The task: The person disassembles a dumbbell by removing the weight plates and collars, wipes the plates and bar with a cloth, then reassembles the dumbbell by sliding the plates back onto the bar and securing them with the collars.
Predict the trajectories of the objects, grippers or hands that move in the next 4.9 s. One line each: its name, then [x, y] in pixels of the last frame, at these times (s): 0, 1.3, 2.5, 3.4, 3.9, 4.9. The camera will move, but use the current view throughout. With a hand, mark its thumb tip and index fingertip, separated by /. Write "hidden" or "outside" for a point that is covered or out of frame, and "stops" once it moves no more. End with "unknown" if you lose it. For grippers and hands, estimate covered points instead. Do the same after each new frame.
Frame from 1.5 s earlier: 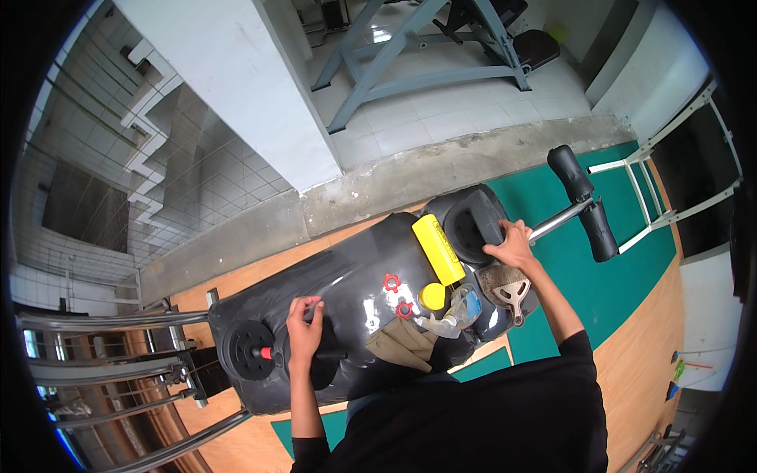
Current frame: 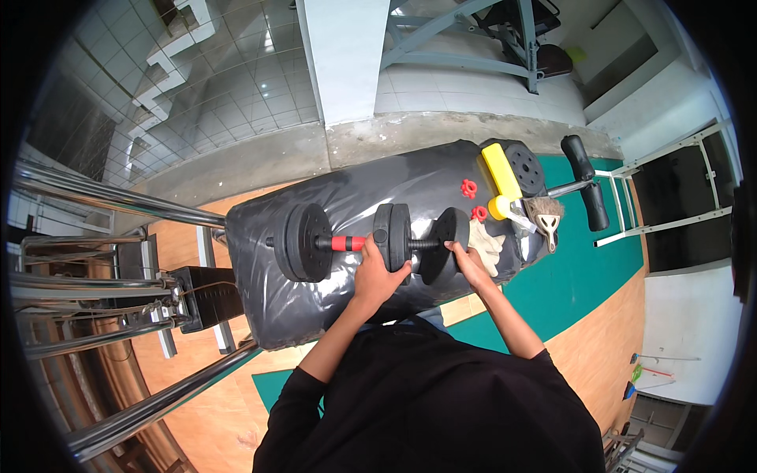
dumbbell with red handle: [347, 244] [348, 244] [347, 249] [347, 249] [351, 242] [362, 258]
black weight plate: [445, 245] [414, 247] [431, 247] stops
black weight plate: [525, 170] [525, 170] [518, 164] [482, 181] [235, 241] [276, 224]
left hand: [409, 263]/[370, 232] [383, 241]/[364, 230] [440, 187]/[431, 175] [446, 186]/[449, 181] [218, 248]/[216, 245] [277, 225]/[261, 226]
right hand: [447, 241]/[447, 253] [423, 248]/[439, 233] [520, 189]/[525, 170] [540, 164]/[501, 158] [313, 227]/[311, 214] [317, 235]/[321, 229]

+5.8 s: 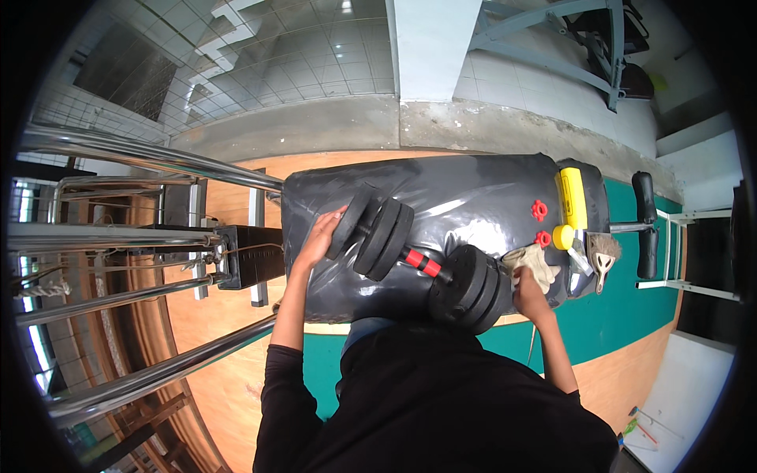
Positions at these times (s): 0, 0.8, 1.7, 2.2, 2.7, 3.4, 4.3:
dumbbell with red handle: [422, 263] [413, 256] [410, 244] [398, 237] [402, 233] [382, 229] [380, 231]
black weight plate: [488, 298] [473, 284] [480, 241] [467, 242] [471, 246] [461, 242] [461, 242]
black weight plate: [350, 222] [340, 222] [336, 241] [321, 235] [327, 228] [321, 224] [322, 230]
red star collar: [539, 210] [539, 210] [539, 210] [539, 210] [539, 210] [539, 209] [479, 239]
left hand: [336, 213]/[345, 207] [335, 207]/[343, 206] [321, 232]/[338, 230] [329, 224]/[316, 218] [346, 216]/[313, 207] [347, 231]/[297, 212] [345, 232]/[295, 214]
right hand: [511, 290]/[511, 271] [466, 297]/[466, 280] [475, 244]/[480, 239] [477, 237]/[473, 226] [472, 243]/[481, 232] [512, 217]/[520, 201] [473, 231]/[472, 223]

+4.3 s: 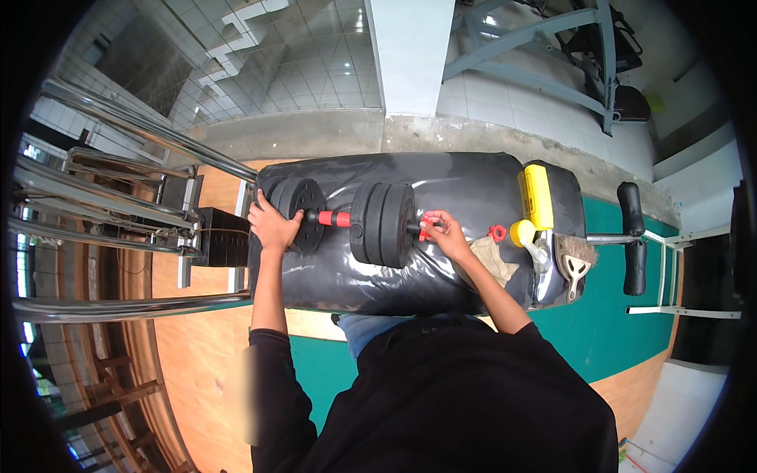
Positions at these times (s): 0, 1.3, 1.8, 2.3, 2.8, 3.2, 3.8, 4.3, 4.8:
right hand: [423, 223]/[424, 216] [441, 227]/[439, 225] [435, 233]/[436, 217] [431, 238]/[432, 220] [441, 217]/[436, 234] [430, 236]/[436, 205] [423, 241]/[428, 206] [424, 214]/[427, 241] [421, 215]/[425, 218]

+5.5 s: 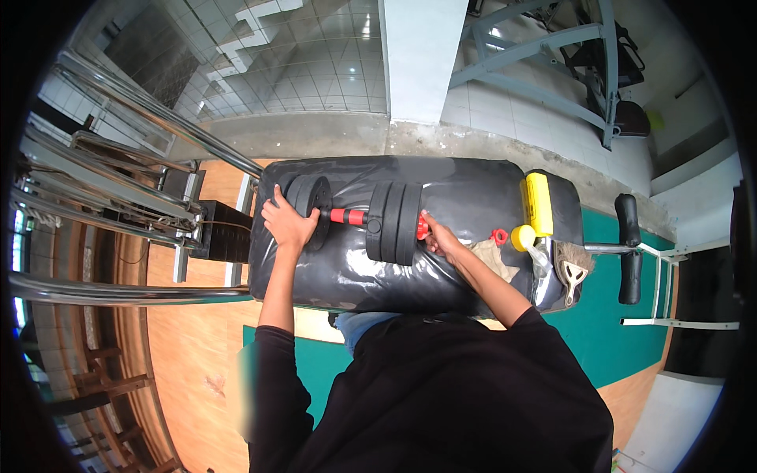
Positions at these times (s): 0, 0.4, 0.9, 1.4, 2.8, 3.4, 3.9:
dumbbell with red handle: [347, 216] [343, 211] [344, 213] [347, 215] [369, 223] stops
red star collar: [499, 236] [499, 236] [483, 212] [462, 184] [279, 215] [270, 209] [271, 209]
left hand: [314, 211]/[273, 186] [311, 205]/[271, 181] [310, 209]/[270, 186] [318, 202]/[274, 187] [293, 216]/[304, 216] [293, 224]/[293, 210] [289, 216]/[297, 205]
right hand: [423, 209]/[425, 239] [422, 194]/[419, 226] [470, 225]/[480, 217] [453, 185]/[459, 175] [288, 219]/[286, 205] [288, 218]/[288, 208] [290, 217]/[292, 209]

